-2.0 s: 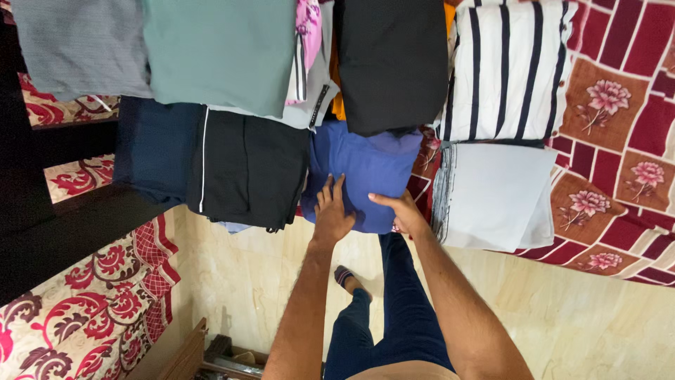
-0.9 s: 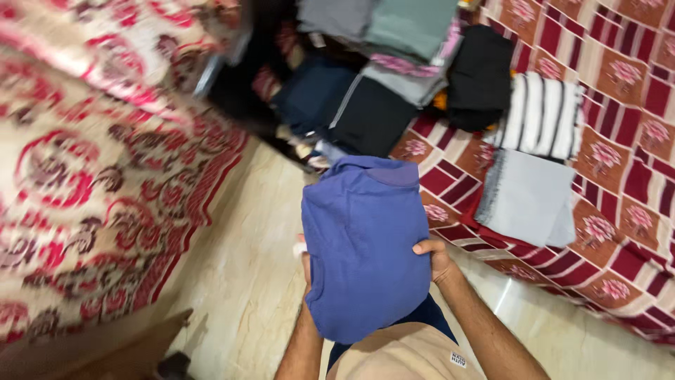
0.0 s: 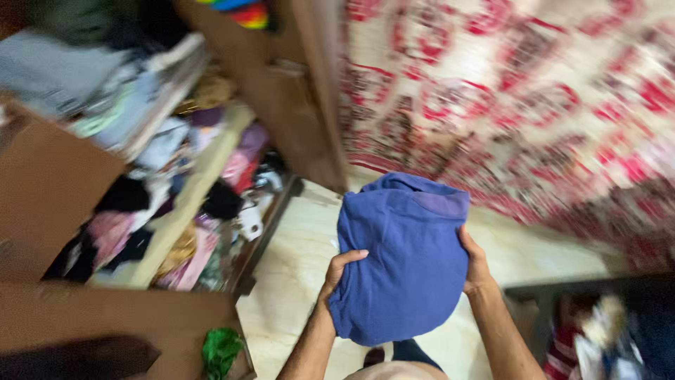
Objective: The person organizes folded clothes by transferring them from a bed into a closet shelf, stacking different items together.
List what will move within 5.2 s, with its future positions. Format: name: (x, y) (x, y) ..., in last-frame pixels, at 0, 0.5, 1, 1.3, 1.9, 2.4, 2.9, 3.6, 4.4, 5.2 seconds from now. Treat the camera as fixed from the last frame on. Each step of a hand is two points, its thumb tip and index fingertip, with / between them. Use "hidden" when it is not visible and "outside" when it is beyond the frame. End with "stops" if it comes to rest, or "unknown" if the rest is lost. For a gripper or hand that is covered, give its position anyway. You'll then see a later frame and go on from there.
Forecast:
folded blue clothes: (401, 259) (289, 203) (189, 97) (133, 50) (51, 70) outside (77, 87) (90, 98) (62, 90) (41, 77)
left hand: (363, 253)/(380, 246) (222, 204)/(235, 192) (70, 89)/(94, 80) (15, 55)/(38, 43) outside outside outside outside outside outside
right hand: (464, 227)/(436, 221) (277, 134)/(272, 148) (119, 0)/(124, 16) outside outside outside outside outside outside outside

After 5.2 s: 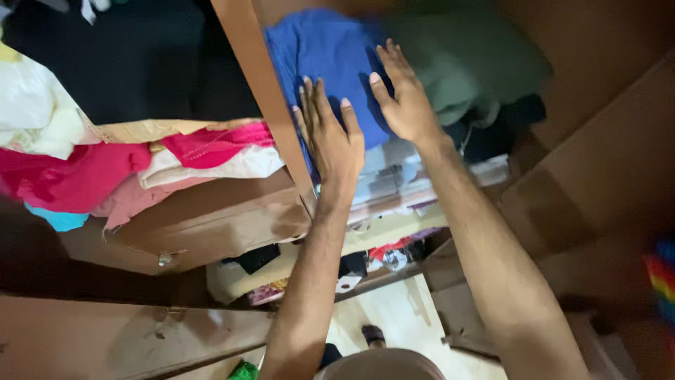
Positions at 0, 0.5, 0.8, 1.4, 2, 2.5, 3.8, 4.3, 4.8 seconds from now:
folded blue clothes: (335, 79) (319, 96) stops
left hand: (344, 104)/(317, 81) (366, 112)/(335, 87) (481, 315)/(485, 276) outside outside outside outside outside outside
right hand: (375, 78)/(381, 48) (438, 285)/(449, 263) outside outside outside outside outside outside outside

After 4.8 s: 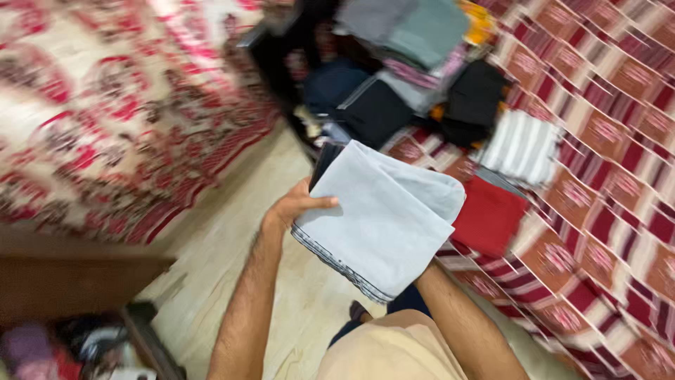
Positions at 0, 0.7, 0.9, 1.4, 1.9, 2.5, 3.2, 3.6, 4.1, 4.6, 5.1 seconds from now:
folded light grey jeans stack: (378, 220) (195, 299) (110, 359) outside outside outside outside outside outside outside outside
left hand: (336, 204)/(337, 180) (138, 352)/(137, 337) outside outside outside outside outside outside outside outside outside
right hand: (402, 203)/(378, 203) (207, 241)/(197, 264) (122, 280)/(124, 308) outside outside outside outside outside outside outside outside

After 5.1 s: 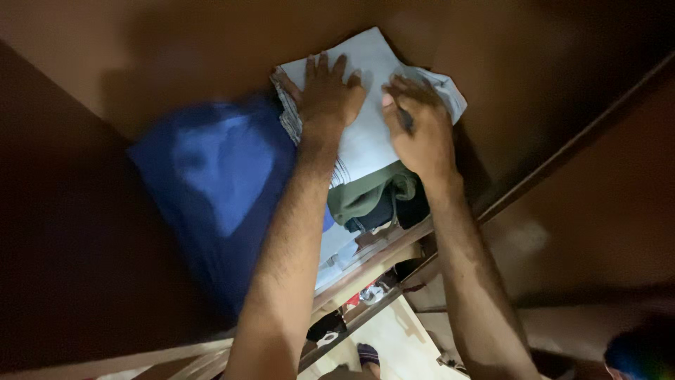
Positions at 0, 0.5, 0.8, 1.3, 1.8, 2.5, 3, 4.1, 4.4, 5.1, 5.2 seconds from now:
folded light grey jeans stack: (366, 106) (367, 104) (382, 87) (399, 80) stops
left hand: (356, 75)/(341, 53) (359, 72)/(347, 49) (374, 66)/(368, 54) (491, 293)/(513, 264) outside outside outside outside outside outside outside
right hand: (385, 93)/(385, 80) (406, 116)/(410, 92) (434, 242)/(436, 212) outside outside outside outside outside outside outside outside

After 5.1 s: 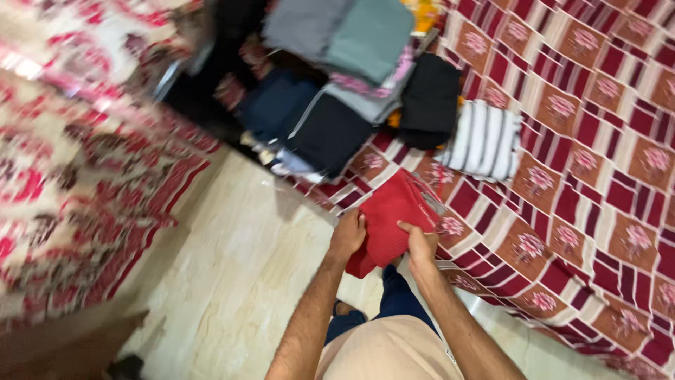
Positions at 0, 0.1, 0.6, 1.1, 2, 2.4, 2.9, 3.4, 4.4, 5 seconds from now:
folded red-topped clothes stack: (392, 220) (370, 220) (197, 328) outside outside outside outside outside outside outside
left hand: (359, 216)/(360, 211) (347, 217)/(342, 217) (176, 327)/(166, 319) outside outside outside outside outside outside outside
right hand: (401, 221)/(404, 218) (376, 226)/(381, 220) (184, 366)/(178, 336) outside outside outside outside outside outside outside

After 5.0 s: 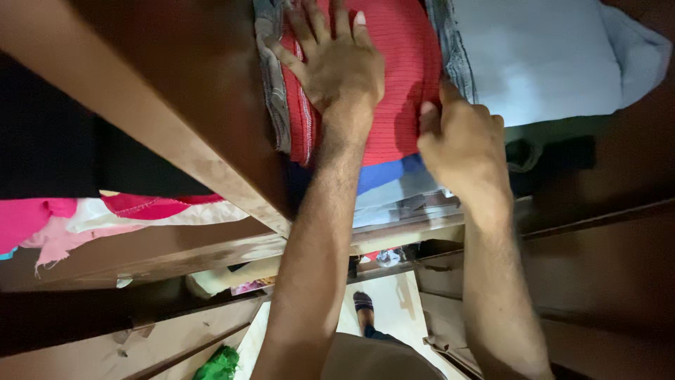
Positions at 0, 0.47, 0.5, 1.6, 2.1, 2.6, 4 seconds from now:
folded red-topped clothes stack: (359, 79) (363, 69) (359, 69) (333, 89) hidden hidden hidden
left hand: (360, 21)/outside (359, 26)/(333, 4) (358, 25)/(332, 3) (432, 242)/(444, 209) outside outside outside
right hand: (425, 105)/(431, 102) (416, 149)/(424, 118) (413, 157)/(420, 120) outside outside outside outside

